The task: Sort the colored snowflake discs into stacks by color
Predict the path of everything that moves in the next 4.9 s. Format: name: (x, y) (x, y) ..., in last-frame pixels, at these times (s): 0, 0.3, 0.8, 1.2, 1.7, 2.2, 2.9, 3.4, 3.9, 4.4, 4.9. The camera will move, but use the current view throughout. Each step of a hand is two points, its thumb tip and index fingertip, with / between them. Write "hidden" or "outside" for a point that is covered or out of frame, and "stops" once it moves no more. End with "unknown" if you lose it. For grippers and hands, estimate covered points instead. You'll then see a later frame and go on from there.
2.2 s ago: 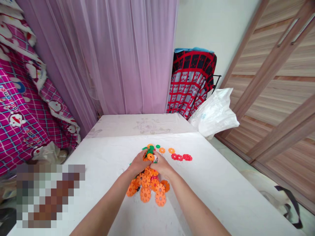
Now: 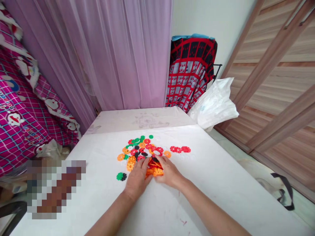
pile of colored snowflake discs: (146, 159) (146, 155) (139, 159) (143, 159) (144, 161) (147, 163) (141, 162) (138, 153) stops
left hand: (149, 175)/(150, 159) (141, 159)/(146, 147) (121, 157)/(118, 151) (137, 147)/(137, 143) (141, 178)/(133, 159) (140, 157)/(138, 143) (143, 185)/(135, 161) (125, 174)/(120, 163) (129, 169)/(123, 158) (125, 168)/(123, 160) (125, 170)/(124, 162)
right hand: (157, 179)/(154, 156) (150, 161)/(147, 146) (183, 150)/(188, 145) (154, 150)/(152, 144) (144, 139)/(145, 137) unknown

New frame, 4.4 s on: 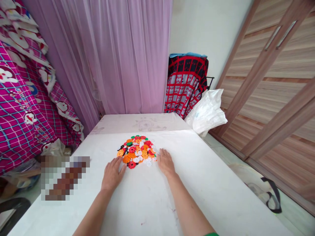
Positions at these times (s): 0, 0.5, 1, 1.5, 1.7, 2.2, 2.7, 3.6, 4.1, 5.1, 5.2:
white snowflake disc: hidden hidden hidden (150, 163) (157, 160) (170, 159) hidden hidden hidden hidden hidden
white snowflake disc: hidden hidden hidden hidden hidden (156, 153) (157, 153) (168, 158) (169, 158) hidden hidden
left hand: (125, 164)/(123, 158) (125, 166)/(124, 160) (125, 168)/(126, 162) stops
right hand: (158, 155)/(160, 149) (158, 154)/(156, 154) (150, 167)/(149, 162) (150, 166)/(151, 163) (157, 162)/(158, 159) (169, 158)/(168, 156) (158, 156)/(156, 153) (168, 159)/(167, 156) (168, 159)/(166, 157) (152, 172)/(145, 169) (151, 172)/(145, 168)

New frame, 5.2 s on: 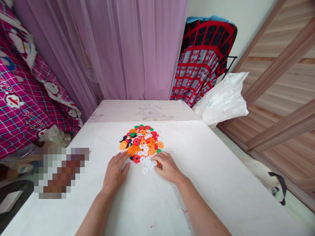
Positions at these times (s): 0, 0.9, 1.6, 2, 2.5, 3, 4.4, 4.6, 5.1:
white snowflake disc: (154, 163) (174, 150) (175, 151) (174, 150) hidden hidden hidden hidden hidden
white snowflake disc: hidden hidden (146, 148) (146, 148) (162, 146) (175, 149) (175, 150) (175, 150) hidden
white snowflake disc: hidden hidden hidden hidden hidden hidden (149, 160) (150, 158) (175, 150)
right hand: (158, 166)/(151, 162) (176, 153)/(175, 147) (175, 152)/(173, 147) (147, 151)/(146, 147) (162, 148)/(161, 145) (176, 151)/(176, 148) (148, 163)/(148, 159) (152, 160)/(151, 156) (178, 153)/(179, 148)

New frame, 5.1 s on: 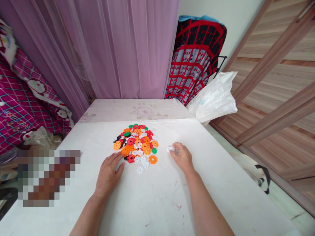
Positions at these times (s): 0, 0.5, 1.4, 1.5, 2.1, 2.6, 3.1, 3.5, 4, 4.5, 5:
white snowflake disc: (146, 165) (146, 165) (146, 164) (146, 164) (170, 148) (169, 148) (169, 148) (169, 148) hidden hidden hidden
white snowflake disc: hidden hidden hidden hidden hidden hidden hidden (144, 157) (166, 147) (169, 147) (170, 150)
right hand: (173, 151)/(173, 146) (170, 150)/(169, 146) (148, 166)/(145, 163) (149, 165)/(147, 161) (172, 150)/(172, 147) (171, 149)/(170, 147) (151, 158)/(150, 158) (144, 161)/(144, 157) (164, 149)/(166, 145) (171, 149)/(171, 144) (167, 151)/(166, 149)

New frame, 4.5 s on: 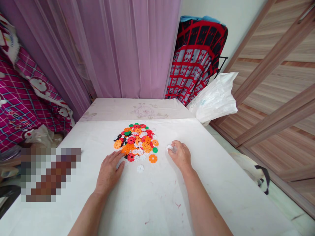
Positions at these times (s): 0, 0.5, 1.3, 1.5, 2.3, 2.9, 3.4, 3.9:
white snowflake disc: (140, 168) (140, 168) (158, 151) (171, 147) (169, 147) (172, 147) stops
right hand: (171, 149)/(171, 143) (167, 150)/(166, 148) (158, 155)/(158, 151) (171, 149)/(172, 146) (168, 150)/(170, 145) (171, 149)/(172, 144) (168, 150)/(169, 146) (151, 165)/(149, 160)

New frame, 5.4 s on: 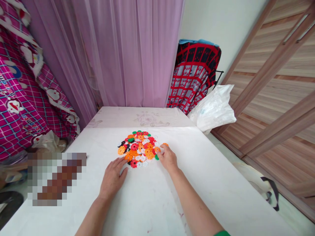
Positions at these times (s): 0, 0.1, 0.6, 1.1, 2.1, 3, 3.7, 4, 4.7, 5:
orange snowflake disc: (157, 150) (157, 150) (158, 149) (164, 143) stops
green snowflake disc: (157, 157) (157, 157) (157, 157) (157, 157) (157, 157) (159, 159) (161, 139) stops
white snowflake disc: hidden hidden hidden hidden hidden hidden (157, 147) (158, 151) (178, 153) (178, 152)
right hand: (159, 152)/(159, 147) (157, 151)/(158, 145) (157, 152)/(157, 145) (163, 146)/(163, 138) (166, 146)/(164, 140) (160, 161)/(159, 157) (165, 139)/(163, 139) (160, 153)/(158, 150) (175, 153)/(177, 147) (179, 154)/(181, 147)

